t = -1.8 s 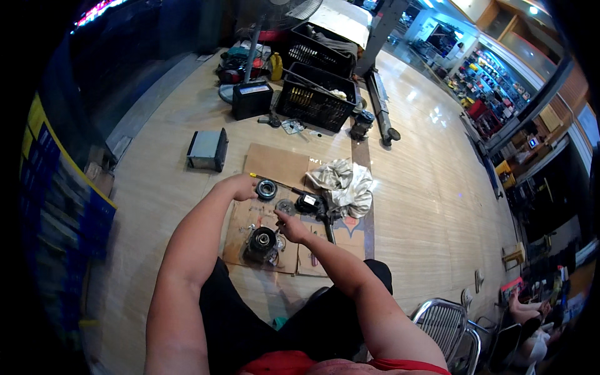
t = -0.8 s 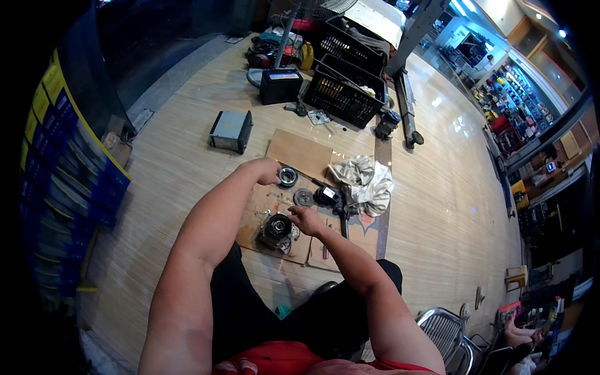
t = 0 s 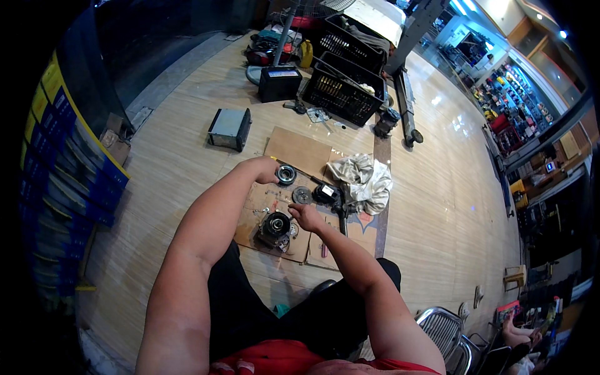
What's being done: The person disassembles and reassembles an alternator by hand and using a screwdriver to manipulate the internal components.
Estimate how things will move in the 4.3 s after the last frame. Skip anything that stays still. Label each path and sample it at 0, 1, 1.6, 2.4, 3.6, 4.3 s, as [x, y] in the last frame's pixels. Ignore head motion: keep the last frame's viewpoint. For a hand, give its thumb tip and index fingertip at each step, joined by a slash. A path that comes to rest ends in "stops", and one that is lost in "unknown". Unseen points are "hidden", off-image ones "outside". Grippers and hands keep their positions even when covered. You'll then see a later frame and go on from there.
small chrome ratchet wrench: [292, 217] hidden hidden hidden [328, 219] [294, 207]

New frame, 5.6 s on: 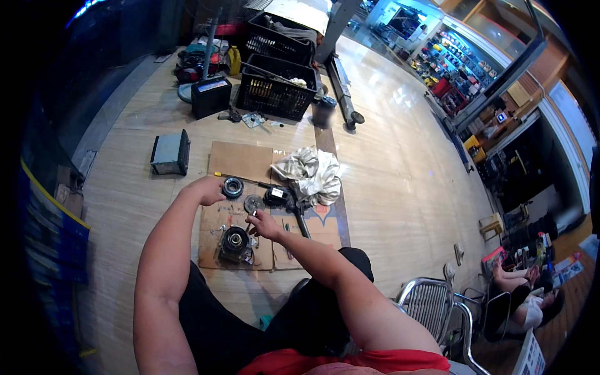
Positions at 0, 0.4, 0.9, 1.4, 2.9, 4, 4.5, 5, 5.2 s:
small chrome ratchet wrench: [250, 224] [251, 221] [250, 217] hidden [247, 220] [251, 222] [250, 220] [240, 208] [248, 187]
left hand: [225, 203]/[223, 188] [224, 201]/[221, 188] [220, 201]/[218, 187] [230, 201]/[229, 187] [220, 200]/[217, 187] [224, 202]/[222, 188] [220, 198]/[218, 184] [236, 205]/[237, 194] [246, 197]/[248, 197]
right hand: [249, 217]/[249, 218] [247, 218]/[249, 212] [248, 221]/[250, 210] [254, 218]/[253, 209] [246, 218]/[247, 211] [250, 225]/[245, 212] [250, 222]/[246, 210] [258, 185]/[252, 181] [266, 171]/[257, 166]

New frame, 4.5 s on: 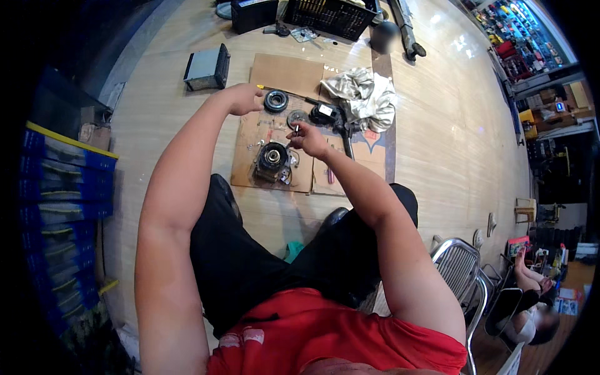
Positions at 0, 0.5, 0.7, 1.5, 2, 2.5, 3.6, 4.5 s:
small chrome ratchet wrench: [293, 136] [283, 121] [295, 97] [301, 94] [300, 94] [299, 95] [293, 138] [288, 142]
left hand: [260, 109]/[259, 94] [278, 117]/[281, 106] [291, 109]/[294, 109] [299, 104]/[301, 107] [297, 105]/[296, 109] [291, 107]/[290, 105] [273, 115]/[272, 100] [269, 120]/[268, 104]
right hand: [293, 139]/[290, 125] [307, 97]/[300, 92] [318, 81]/[308, 76] [319, 84]/[312, 71] [317, 86]/[311, 72] [314, 89]/[308, 76] [292, 134]/[295, 133] [294, 145]/[287, 143]

